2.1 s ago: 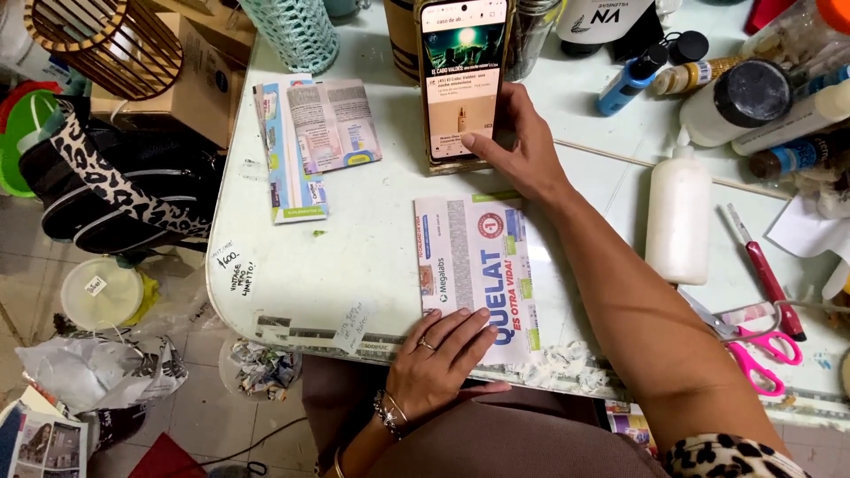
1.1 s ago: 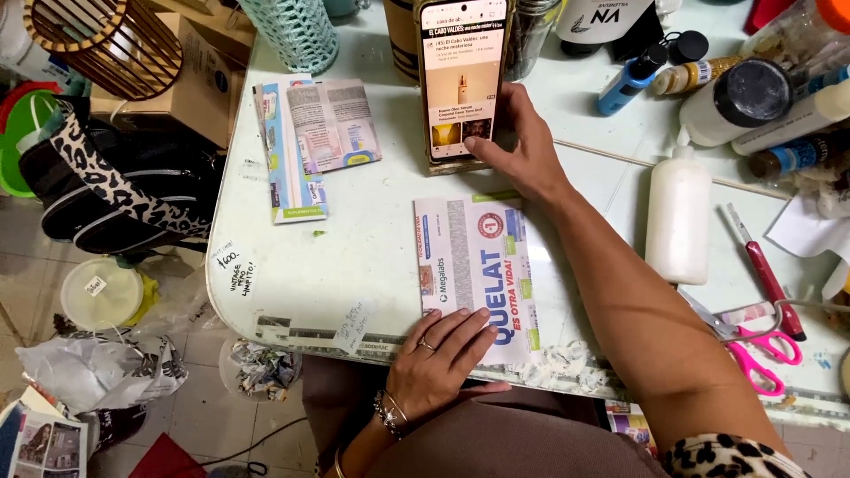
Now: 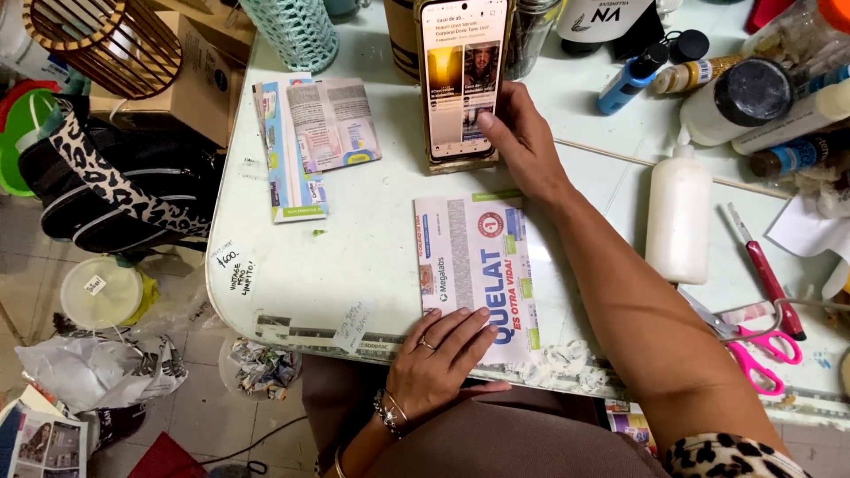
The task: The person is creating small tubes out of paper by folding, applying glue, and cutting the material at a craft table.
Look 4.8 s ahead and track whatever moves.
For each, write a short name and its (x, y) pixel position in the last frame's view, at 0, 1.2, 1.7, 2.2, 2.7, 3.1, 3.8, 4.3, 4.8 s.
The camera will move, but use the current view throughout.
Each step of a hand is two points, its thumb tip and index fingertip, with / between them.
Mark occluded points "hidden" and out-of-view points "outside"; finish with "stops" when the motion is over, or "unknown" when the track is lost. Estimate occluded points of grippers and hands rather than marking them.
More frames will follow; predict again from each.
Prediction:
right hand: (483, 118)/(482, 97) (465, 139)/(481, 96) (460, 150)/(484, 93) (480, 120)/(482, 94) (474, 128)/(482, 94) (462, 145)/(484, 94) (471, 138)/(484, 94) (481, 120)/(482, 98) (469, 137)/(483, 96)

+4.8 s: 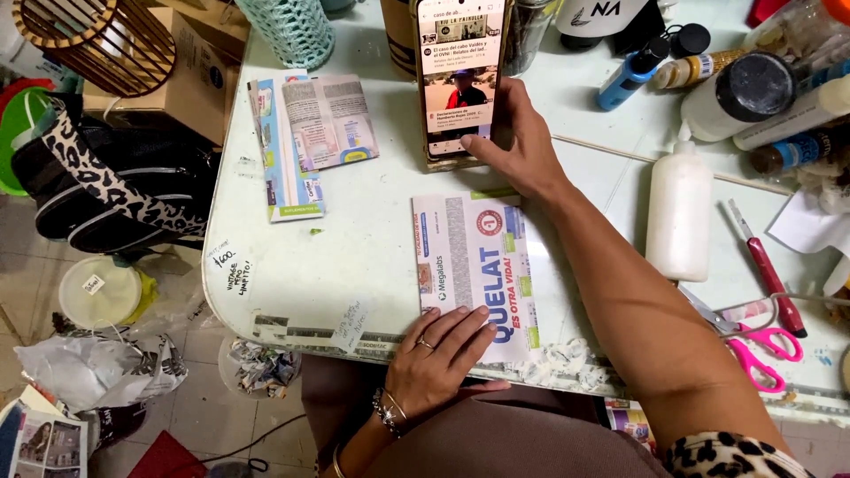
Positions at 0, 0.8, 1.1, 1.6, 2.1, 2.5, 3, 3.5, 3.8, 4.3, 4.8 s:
right hand: (467, 134)/(481, 92) (480, 116)/(481, 92) (470, 132)/(481, 96) (477, 118)/(480, 93) (449, 150)/(489, 84) (450, 152)/(487, 85) (458, 153)/(484, 86) (479, 148)/(479, 87) (491, 142)/(477, 87) (477, 134)/(480, 90) (483, 119)/(479, 88)

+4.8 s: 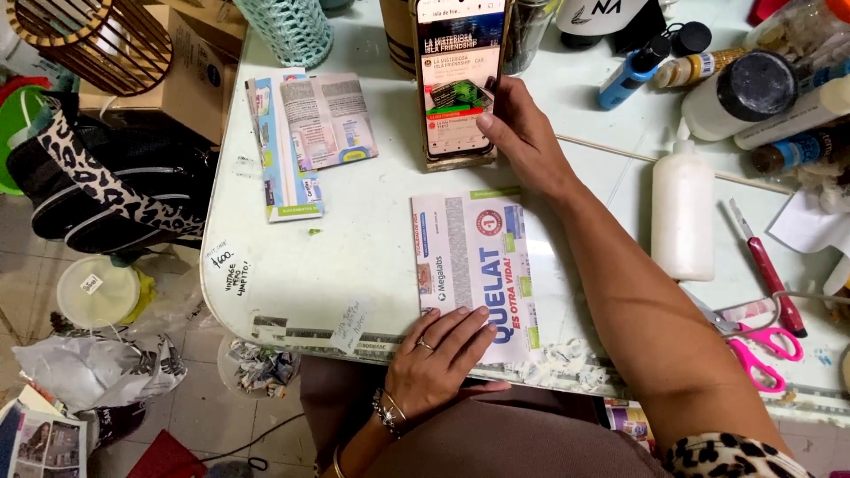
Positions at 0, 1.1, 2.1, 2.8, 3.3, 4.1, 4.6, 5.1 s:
right hand: (483, 118)/(478, 87) (474, 137)/(480, 87) (482, 118)/(478, 87) (473, 135)/(480, 86) (483, 119)/(480, 89) (474, 139)/(481, 82) (455, 148)/(485, 79) (483, 124)/(479, 86)

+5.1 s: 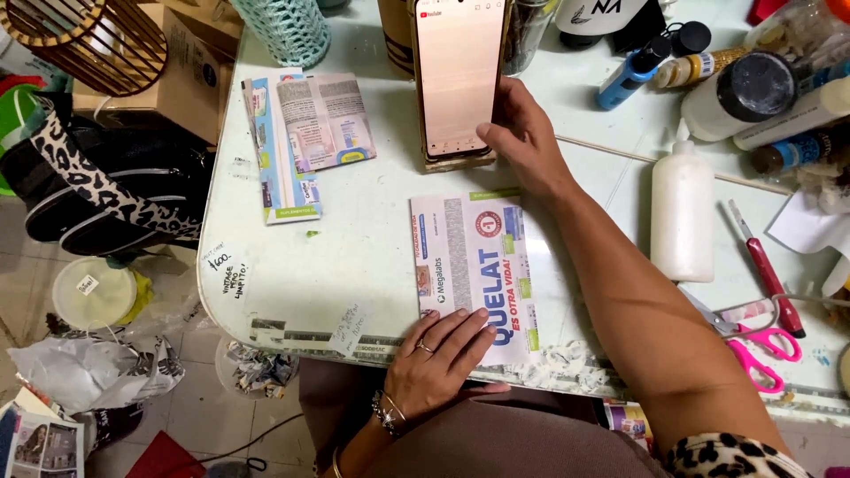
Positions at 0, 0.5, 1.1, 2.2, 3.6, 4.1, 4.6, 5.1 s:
right hand: (482, 125)/(477, 87) (484, 126)/(480, 88) (484, 123)/(478, 89) (482, 114)/(477, 88) (471, 126)/(475, 89) (477, 123)/(525, 43) (455, 141)/(463, 97) (459, 138)/(471, 94)

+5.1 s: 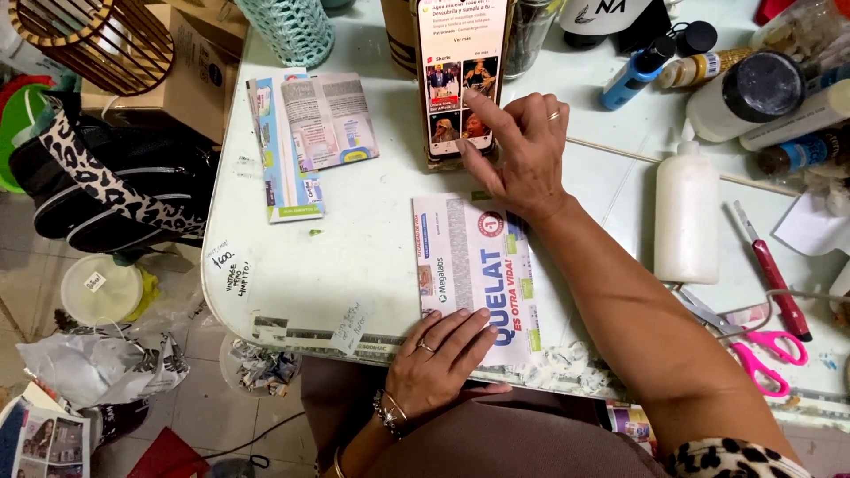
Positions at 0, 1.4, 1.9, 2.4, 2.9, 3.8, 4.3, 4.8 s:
folded QUELAT flyer paper: (474, 278) (474, 278) (459, 276) (452, 280) (460, 276) (460, 264) stops
left hand: (516, 389)/(495, 326) (489, 371)/(485, 341) (463, 368)/(468, 356) (453, 363)/(455, 356) (465, 354)/(469, 347) (437, 343)/(419, 347) (429, 338)/(411, 347) (430, 336)/(406, 349)

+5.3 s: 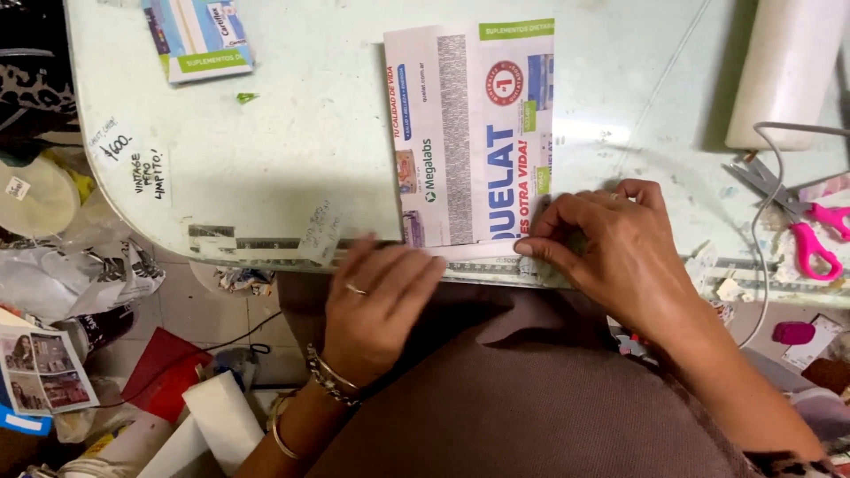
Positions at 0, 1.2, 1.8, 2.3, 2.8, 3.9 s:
folded QUELAT flyer paper: (471, 141) (470, 140) (468, 140) (470, 139) (477, 150) (466, 160)
left hand: (440, 269)/(437, 260) (490, 253)/(471, 253) (484, 251)/(464, 255) (442, 247)/(412, 264) (410, 274)/(428, 264) (414, 269)/(421, 272)
right hand: (519, 253)/(543, 241) (542, 247)/(566, 224) (525, 279)/(510, 265) (519, 268)/(511, 262) (500, 286)/(498, 260) (473, 261)/(487, 266)

